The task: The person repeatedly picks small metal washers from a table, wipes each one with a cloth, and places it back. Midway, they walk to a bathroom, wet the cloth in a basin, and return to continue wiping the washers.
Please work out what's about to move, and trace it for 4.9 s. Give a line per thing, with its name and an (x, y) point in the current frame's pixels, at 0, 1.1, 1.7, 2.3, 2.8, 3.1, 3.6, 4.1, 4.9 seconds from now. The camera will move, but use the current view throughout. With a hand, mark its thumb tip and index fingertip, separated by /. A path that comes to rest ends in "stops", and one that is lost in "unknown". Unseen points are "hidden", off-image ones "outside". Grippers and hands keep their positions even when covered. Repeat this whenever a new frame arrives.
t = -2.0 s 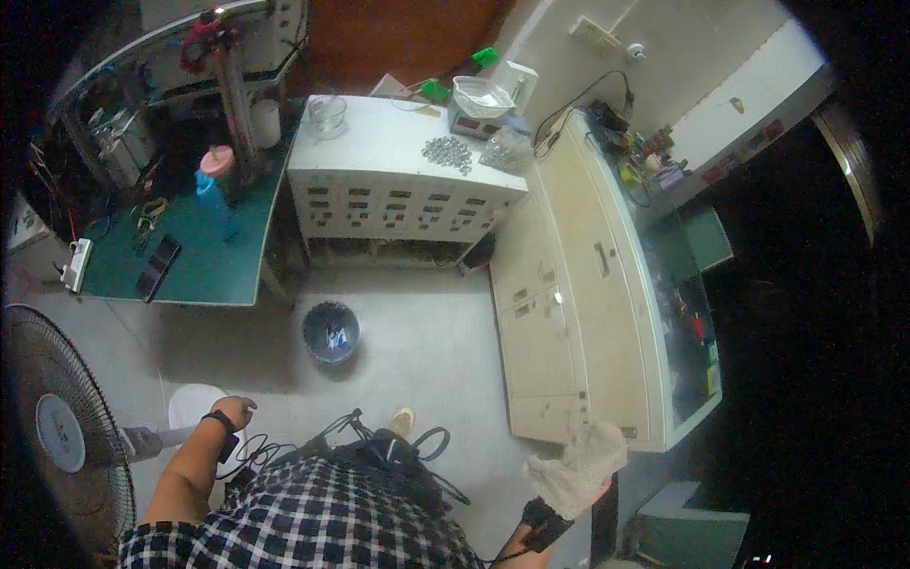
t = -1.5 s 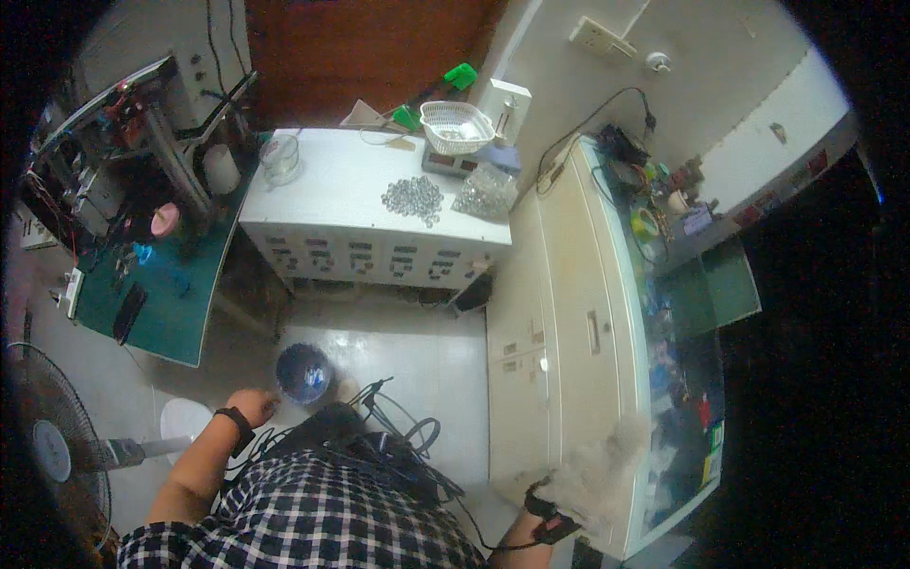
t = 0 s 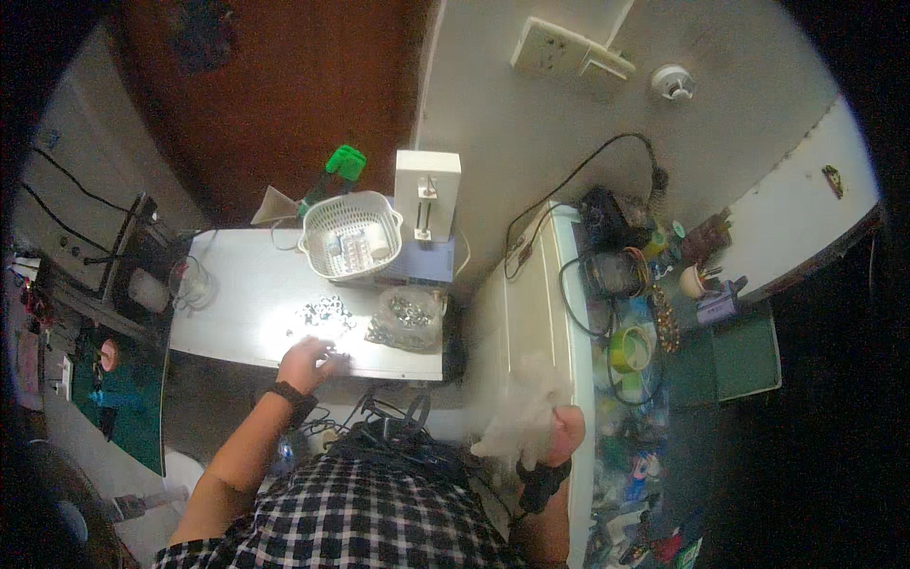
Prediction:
beige cloth: (515, 410) (314, 368) (324, 365) (331, 377) (366, 380) (485, 378) (586, 391) (567, 375) (537, 427)
small metal washer: hidden (259, 350) hidden hidden hidden (345, 363) hidden hidden hidden
left hand: (333, 359)/(332, 348) (266, 376)/(255, 342) (285, 384)/(276, 350) (277, 384)/(285, 366) (324, 391)/(325, 370) (348, 376)/(346, 358) (392, 323)/(392, 305) (310, 354)/(307, 341) (289, 352)/(286, 343)
right hand: (548, 415)/(541, 413) (316, 361)/(289, 319) (301, 358)/(290, 326) (312, 376)/(298, 342) (356, 379)/(342, 348) (521, 358)/(483, 334) (563, 370)/(565, 331) (560, 362)/(545, 321) (487, 423)/(506, 385)

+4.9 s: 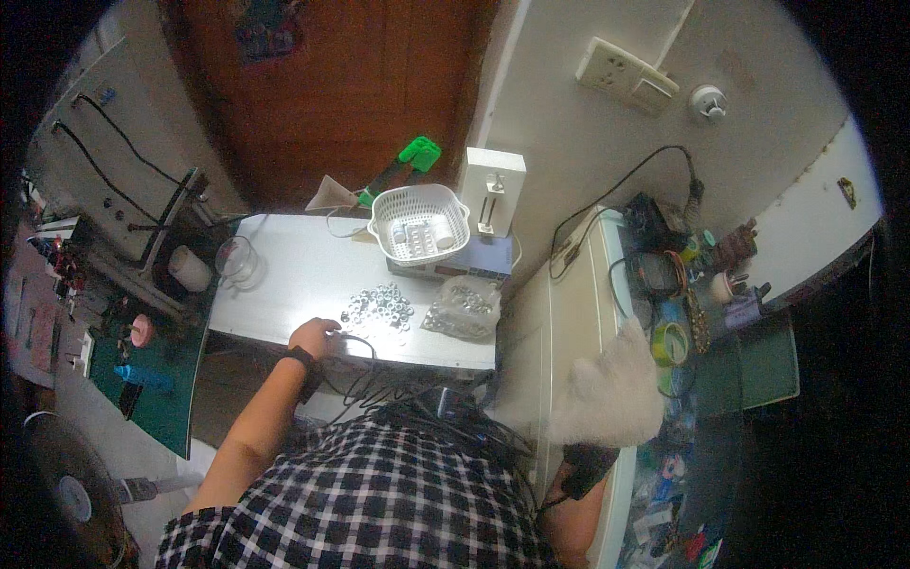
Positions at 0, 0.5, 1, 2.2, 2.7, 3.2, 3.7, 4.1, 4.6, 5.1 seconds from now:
beige cloth: (609, 394) (586, 417) (552, 378) (448, 353) (432, 376) (461, 372) (593, 360) (575, 379) (567, 373) (545, 370)
small metal washer: hidden hidden hidden (402, 351) (407, 358) (411, 365) (423, 350) (442, 304) hidden hidden
left hand: (339, 338)/(336, 329) (345, 329)/(346, 321) (306, 329)/(304, 319) (407, 373)/(418, 300) (396, 381)/(417, 319) (409, 381)/(422, 341) (437, 356)/(431, 350) (441, 312)/(446, 298) (386, 349)/(381, 343) (386, 357)/(387, 352)
right hand: (562, 394)/(583, 355) (552, 386)/(572, 368) (545, 364)/(551, 323) (422, 360)/(408, 334) (408, 373)/(399, 343) (450, 378)/(439, 341) (588, 391)/(581, 360) (550, 405)/(546, 388) (555, 370)/(544, 354) (519, 380)/(519, 355)

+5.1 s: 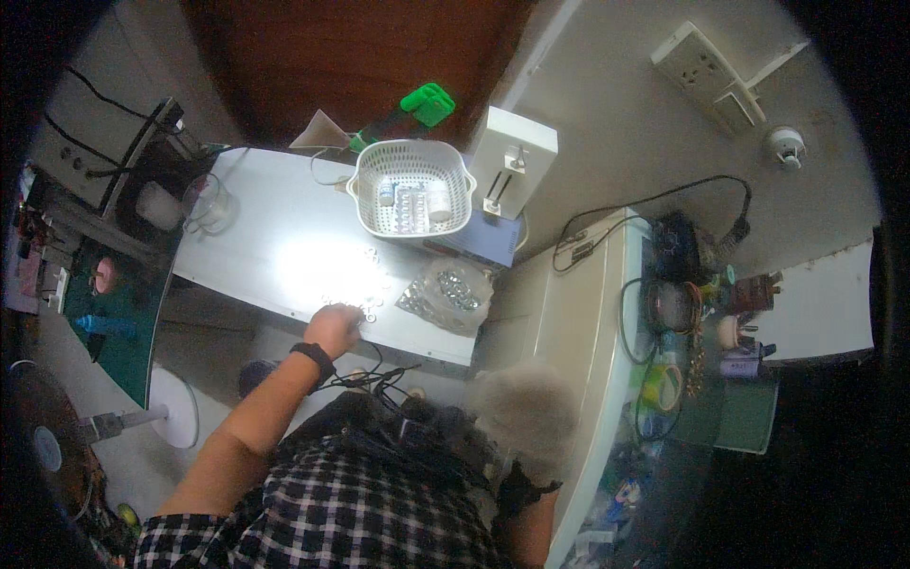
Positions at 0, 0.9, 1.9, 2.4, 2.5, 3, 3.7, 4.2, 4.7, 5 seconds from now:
beige cloth: (525, 414) (523, 355) (456, 424) (631, 449) (632, 456) (628, 456) (618, 465) (506, 421) (488, 452) (500, 453)
small metal washer: hidden (419, 372) (400, 353) (394, 346) (421, 329) hidden hidden hidden hidden hidden
left hand: (355, 328)/(357, 322) (413, 386)/(424, 354) (390, 454)/(425, 436) (402, 358)/(402, 341) (428, 341)/(428, 324) (373, 312)/(370, 300) (373, 319)/(375, 312) (432, 457)/(463, 441) (438, 499)/(477, 483) (450, 508)/(486, 495)
right hand: (492, 421)/(499, 385) (545, 394)/(519, 349) (435, 406)/(429, 365) (646, 415)/(628, 412) (649, 428)/(632, 420) (631, 438)/(613, 429) (637, 452)/(619, 434) (529, 457)/(503, 365) (475, 423)/(447, 387) (486, 423)/(461, 390)

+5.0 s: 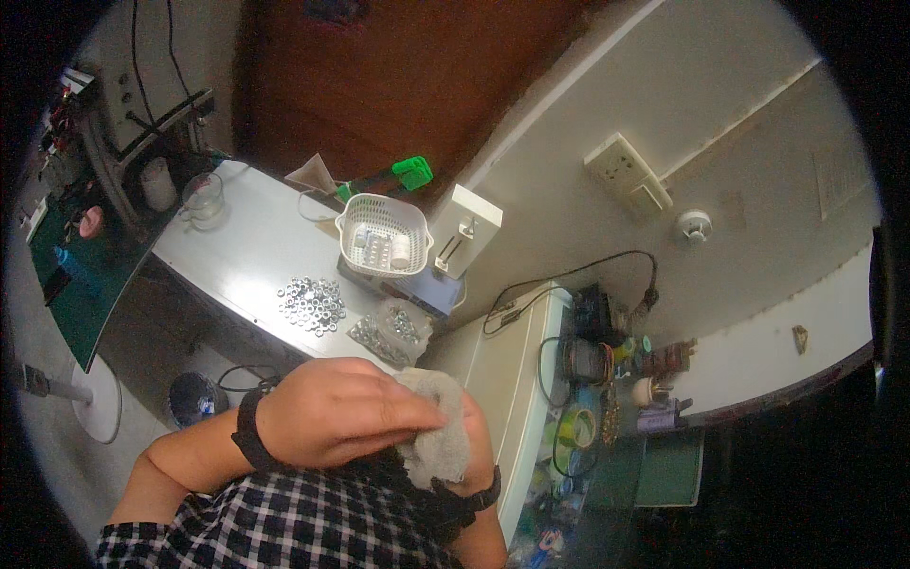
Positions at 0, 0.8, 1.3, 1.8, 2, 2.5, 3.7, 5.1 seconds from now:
beige cloth: (438, 428) (513, 468) (554, 494) (546, 492) (542, 496) (540, 505) (402, 416) (398, 420)
small metal washer: hidden (360, 388) (371, 320) hidden hidden hidden hidden hidden
left hand: (404, 441)/(436, 416) (356, 395)/(365, 381) (368, 330)/(374, 315) (289, 333)/(287, 321) (299, 334)/(299, 321) (313, 325)/(318, 320) (354, 432)/(378, 415) (371, 425)/(378, 402)
right hand: (428, 399)/(410, 373) (481, 457)/(483, 443) (563, 481)/(552, 476) (554, 483)/(541, 482) (552, 485)/(539, 487) (554, 494)/(539, 499) (393, 387)/(372, 363) (379, 413)/(385, 362)

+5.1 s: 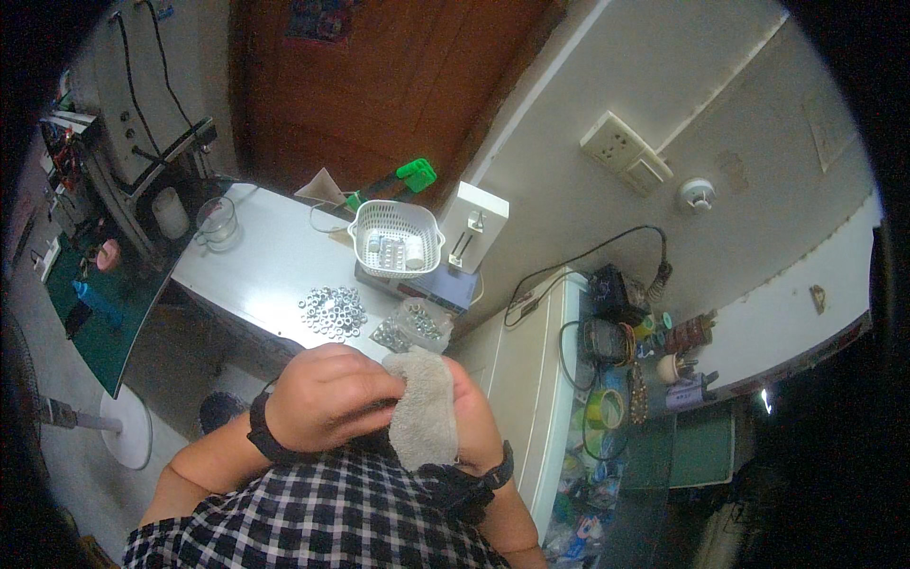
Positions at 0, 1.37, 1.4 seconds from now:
beige cloth: (422, 408) (556, 441) (556, 442)
left hand: (395, 413)/(400, 388) (405, 329)/(405, 314) (397, 330)/(397, 315)
right hand: (403, 402)/(405, 354) (559, 419)/(546, 427) (561, 418)/(548, 423)

